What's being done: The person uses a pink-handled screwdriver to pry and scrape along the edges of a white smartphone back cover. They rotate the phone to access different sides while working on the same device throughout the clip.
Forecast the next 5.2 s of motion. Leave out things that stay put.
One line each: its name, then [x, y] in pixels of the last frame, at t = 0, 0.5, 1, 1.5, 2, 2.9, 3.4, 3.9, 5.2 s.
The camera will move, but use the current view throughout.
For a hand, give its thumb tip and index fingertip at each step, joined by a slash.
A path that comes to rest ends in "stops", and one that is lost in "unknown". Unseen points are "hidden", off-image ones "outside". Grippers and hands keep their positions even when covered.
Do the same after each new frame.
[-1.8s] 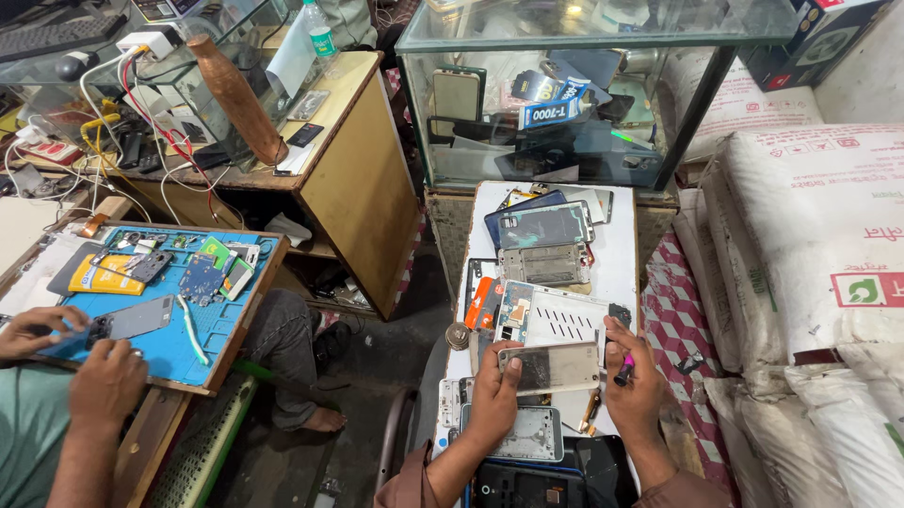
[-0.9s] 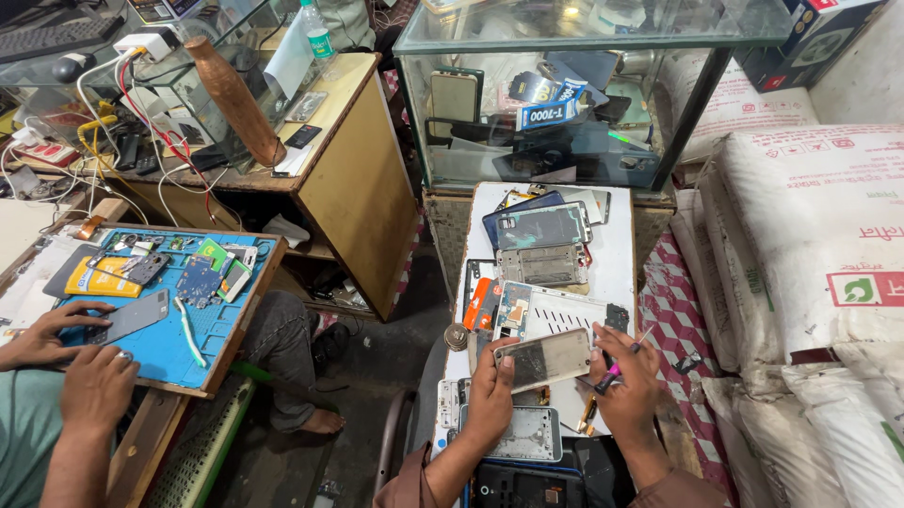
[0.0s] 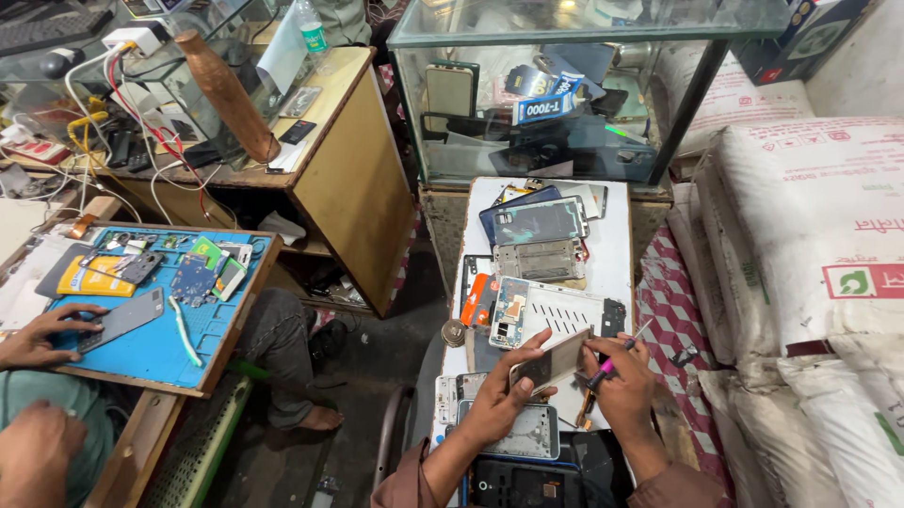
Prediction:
pink-handled screwdriver: [606, 368] [606, 367] [618, 373] [618, 369] [622, 372] [605, 374] [621, 371] [633, 368] [629, 379]
left hand: [528, 380]/[542, 354] [522, 368]/[531, 352] [526, 369]/[537, 352] [530, 367]/[538, 350] [516, 365]/[527, 352] [507, 361]/[521, 350] [491, 356]/[511, 345] [489, 351]/[511, 337] [512, 353]/[516, 338]
right hand: [583, 352]/[590, 344] [585, 352]/[591, 344] [595, 352]/[602, 344] [594, 353]/[601, 342] [599, 348]/[595, 340] [583, 357]/[588, 347] [596, 351]/[597, 342] [637, 372]/[615, 341] [622, 351]/[598, 355]

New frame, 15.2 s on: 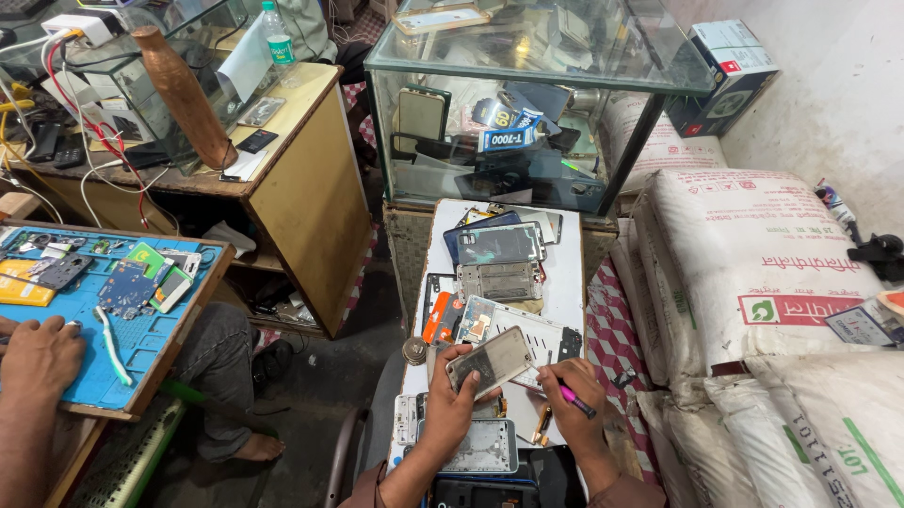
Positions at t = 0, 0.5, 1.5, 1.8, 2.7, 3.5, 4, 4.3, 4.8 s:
worn off-white smartphone back cover: [490, 363] [494, 365] [493, 361] [492, 364] [486, 369] [489, 371] [488, 370] [500, 375] [507, 374]
pink-handled screwdriver: [568, 394] [573, 393] outside outside [613, 398] [557, 412] [555, 410] [561, 400] [566, 400]
right hand: [543, 370]/[542, 373] [549, 367]/[549, 372] [878, 183]/[840, 161] outside [582, 394]/[567, 369] [537, 389]/[536, 375] [528, 390]/[534, 372] [534, 381]/[542, 369] [543, 379]/[549, 374]

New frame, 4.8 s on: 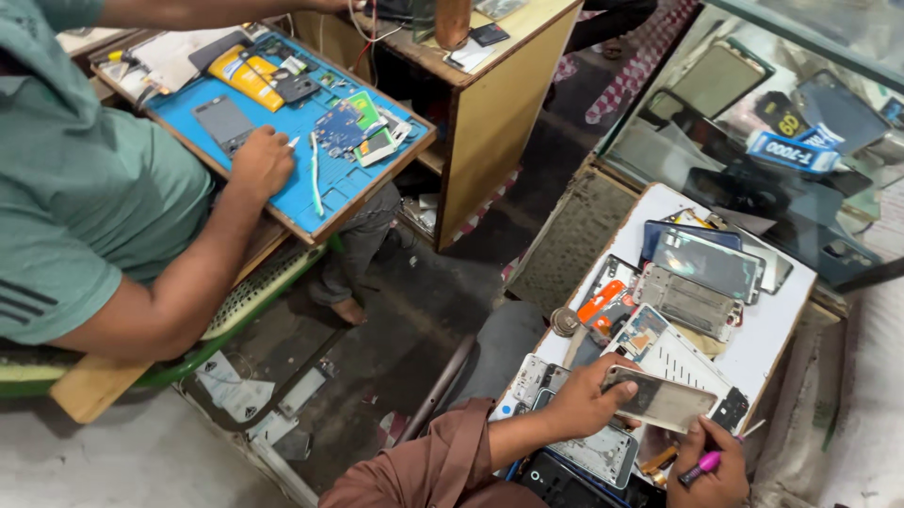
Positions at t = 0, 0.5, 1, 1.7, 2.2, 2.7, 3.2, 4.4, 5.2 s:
worn off-white smartphone back cover: [658, 399] [656, 401] [649, 399] [650, 401] [649, 401] [650, 402] [652, 405] [654, 404] [609, 382]
pink-handled screwdriver: [710, 460] [708, 462] [701, 459] [699, 459] [704, 463] [704, 462] [704, 464] [710, 468] [723, 479]
left hand: [633, 387]/[635, 374] [632, 387]/[635, 375] [630, 384]/[633, 375] [628, 386]/[630, 376] [627, 388]/[628, 381] [628, 388]/[630, 382] [630, 390]/[632, 385] [634, 391]/[633, 386] [616, 396]/[621, 387]
right hand: [694, 426]/[700, 424] [691, 432]/[702, 420] [687, 427]/[699, 418] [686, 428]/[698, 419] [692, 433]/[707, 422] [691, 433]/[705, 423] [690, 435]/[703, 423] [691, 434]/[708, 428] [714, 449]/[702, 419]

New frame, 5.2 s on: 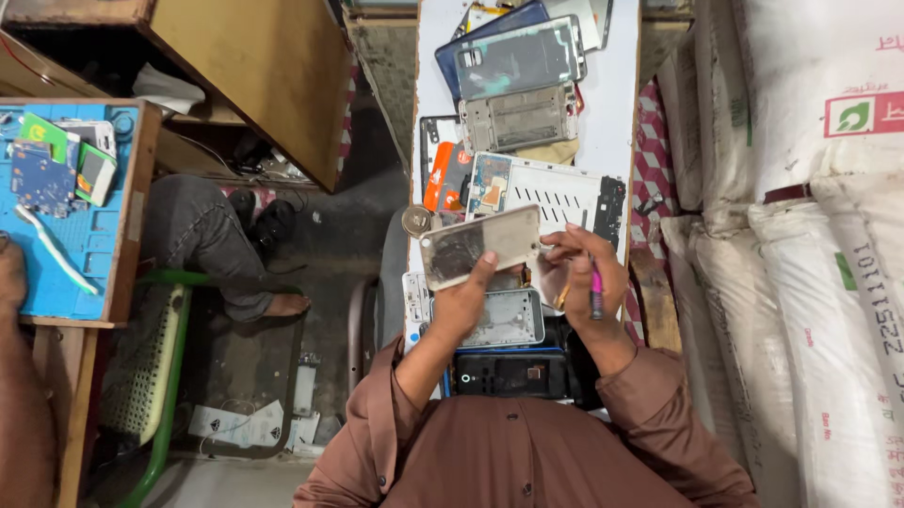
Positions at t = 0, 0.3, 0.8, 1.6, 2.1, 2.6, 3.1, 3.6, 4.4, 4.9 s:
worn off-white smartphone back cover: [480, 246] [467, 241] [463, 242] [462, 242] [460, 246] [458, 246] [460, 247] [463, 248] [460, 248] [468, 252]
pink-handled screwdriver: [596, 282] [583, 300] [576, 298] [563, 297] [564, 305] [561, 306] [559, 307] [559, 305] [560, 308] [573, 310]
left hand: [490, 255]/[496, 240] [477, 248]/[489, 234] [476, 250]/[480, 229] [474, 248]/[477, 229] [472, 253]/[472, 230] [471, 252]/[476, 233] [472, 253]/[475, 235] [473, 254]/[478, 235] [472, 253]/[477, 235] [480, 258]/[490, 243]
right hand: [573, 261]/[561, 234] [563, 273]/[543, 258] [548, 266]/[543, 255] [533, 266]/[532, 256] [537, 271]/[533, 261] [535, 270]/[531, 263] [534, 271]/[531, 262] [533, 269]/[530, 260] [534, 271]/[530, 264] [547, 271]/[542, 260]

